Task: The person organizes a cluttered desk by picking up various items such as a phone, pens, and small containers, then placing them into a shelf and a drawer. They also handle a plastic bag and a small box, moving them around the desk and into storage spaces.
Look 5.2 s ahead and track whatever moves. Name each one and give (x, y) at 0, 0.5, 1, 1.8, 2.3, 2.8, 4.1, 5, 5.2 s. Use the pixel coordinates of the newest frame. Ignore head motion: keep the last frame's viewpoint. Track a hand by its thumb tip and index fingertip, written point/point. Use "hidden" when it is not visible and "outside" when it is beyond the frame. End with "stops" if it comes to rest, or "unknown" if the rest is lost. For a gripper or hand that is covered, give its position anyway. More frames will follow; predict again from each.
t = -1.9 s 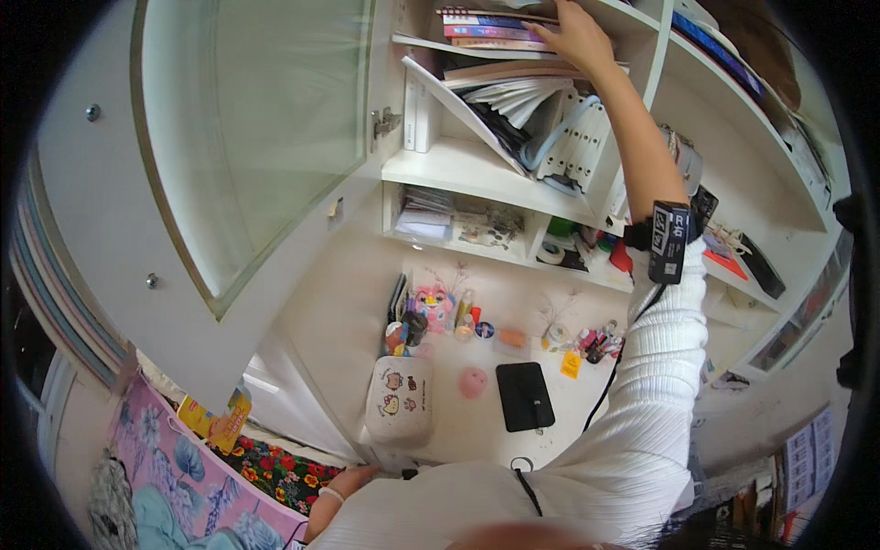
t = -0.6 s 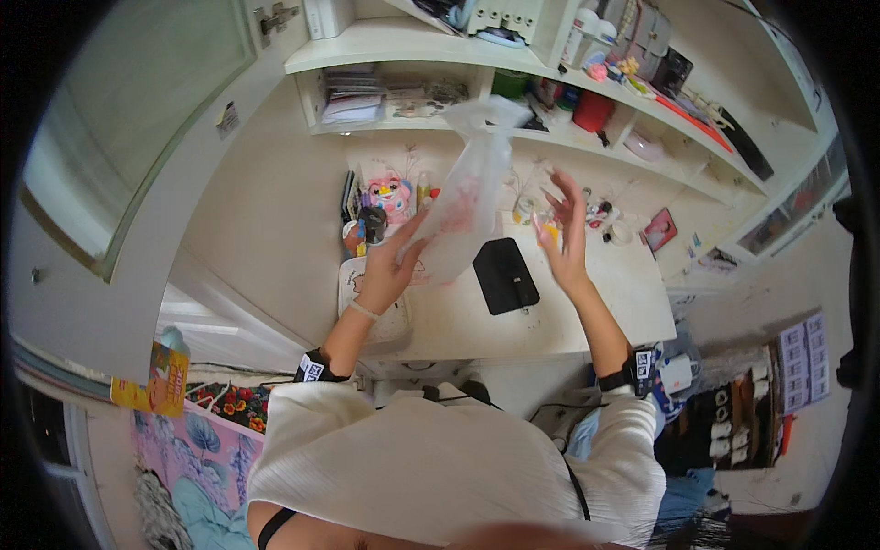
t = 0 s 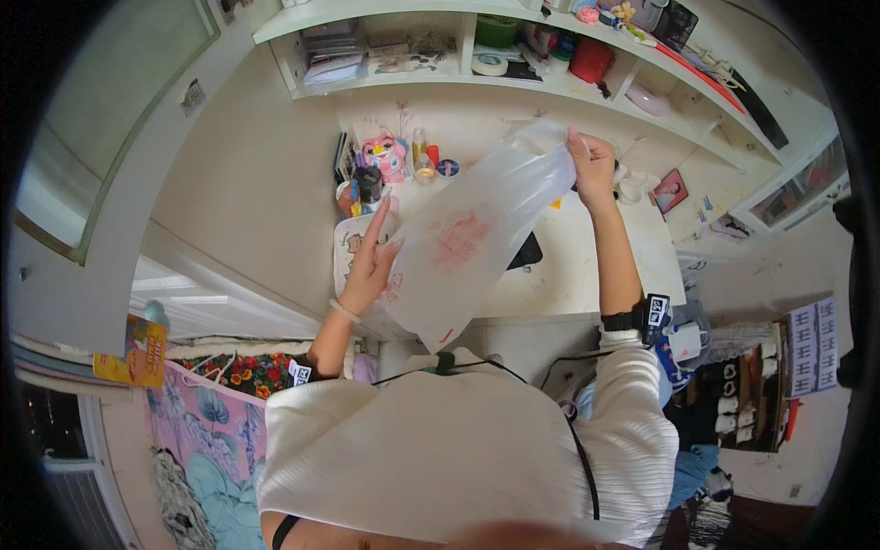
translucent plastic bag with red print: (465, 236) (506, 249) (548, 200) (544, 215) (538, 203) (540, 198) (575, 200) (616, 212) (621, 204)
left hand: (393, 244)/(381, 201) (452, 239)/(461, 196) (467, 210)/(478, 213) (525, 168)/(523, 171) (515, 217)/(513, 214) (514, 201)/(512, 186) (555, 173)/(561, 147) (601, 153)/(602, 130) (604, 149)/(604, 121)
right hand: (566, 138)/(558, 152) (574, 184)/(562, 199) (633, 191)/(611, 199) (579, 177)/(569, 163) (582, 139)/(574, 129) (563, 209)/(551, 201) (627, 194)/(616, 165) (661, 186)/(649, 174) (675, 187)/(652, 175)

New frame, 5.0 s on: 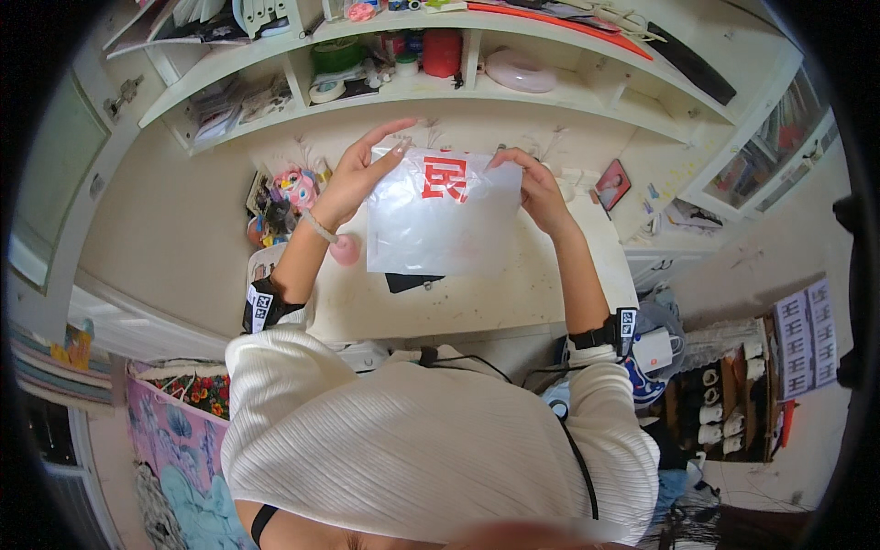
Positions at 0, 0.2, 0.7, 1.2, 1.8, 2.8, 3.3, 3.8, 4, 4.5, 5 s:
translucent plastic bag with red print: (443, 213) (448, 203) (467, 169) (484, 198) (618, 166) hidden hidden hidden hidden hidden hidden
left hand: (399, 151)/(412, 125) (408, 145)/(412, 115) (395, 126)/(380, 89) (443, 192)/(452, 195) (514, 175)/(518, 154) (421, 229)/(424, 222) (199, 174)/(201, 157) (158, 317)/(164, 299) (160, 343)/(165, 328) (108, 398)/(102, 385) (61, 400)/(55, 397)
right hand: (511, 170)/(493, 159) (531, 167)/(500, 160) (516, 156)/(508, 144) (533, 195)/(531, 184) (658, 158)/(651, 150) (608, 110)/(609, 102) (564, 103)/(570, 111) outside outside outside unknown

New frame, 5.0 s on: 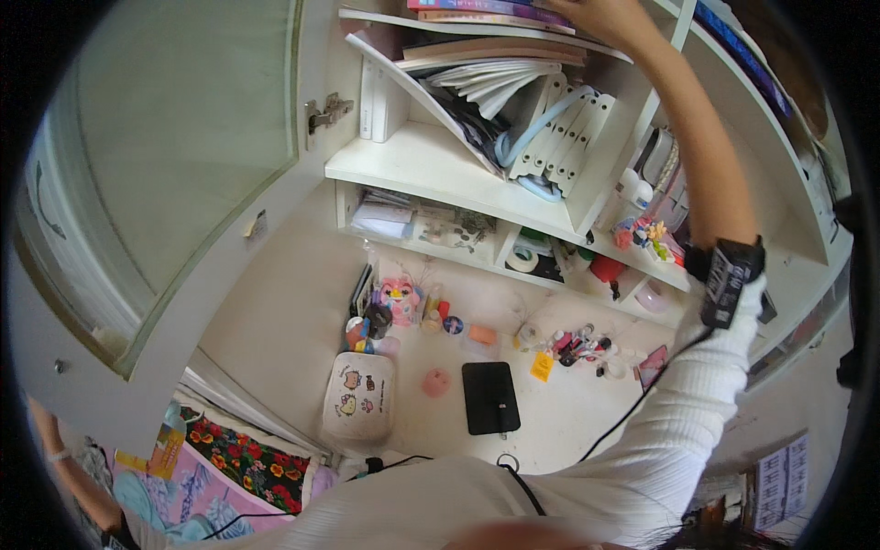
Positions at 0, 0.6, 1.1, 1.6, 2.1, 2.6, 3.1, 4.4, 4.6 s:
stack of books with pink cover: (492, 12) (468, 4) (461, 1) (497, 17) (589, 320) (504, 470) (562, 440) (536, 452) (536, 452)
magazine with red and yellow cartoon cover: (484, 30) (484, 30) (484, 30) hidden hidden hidden hidden (548, 54) (579, 63)
right hand: outside (481, 21)/outside (482, 21)/outside (519, 23)/outside (653, 333)/(672, 289) (545, 462)/(527, 457) (584, 438)/(582, 428) (538, 347)/(547, 328) (526, 320)/(535, 298)

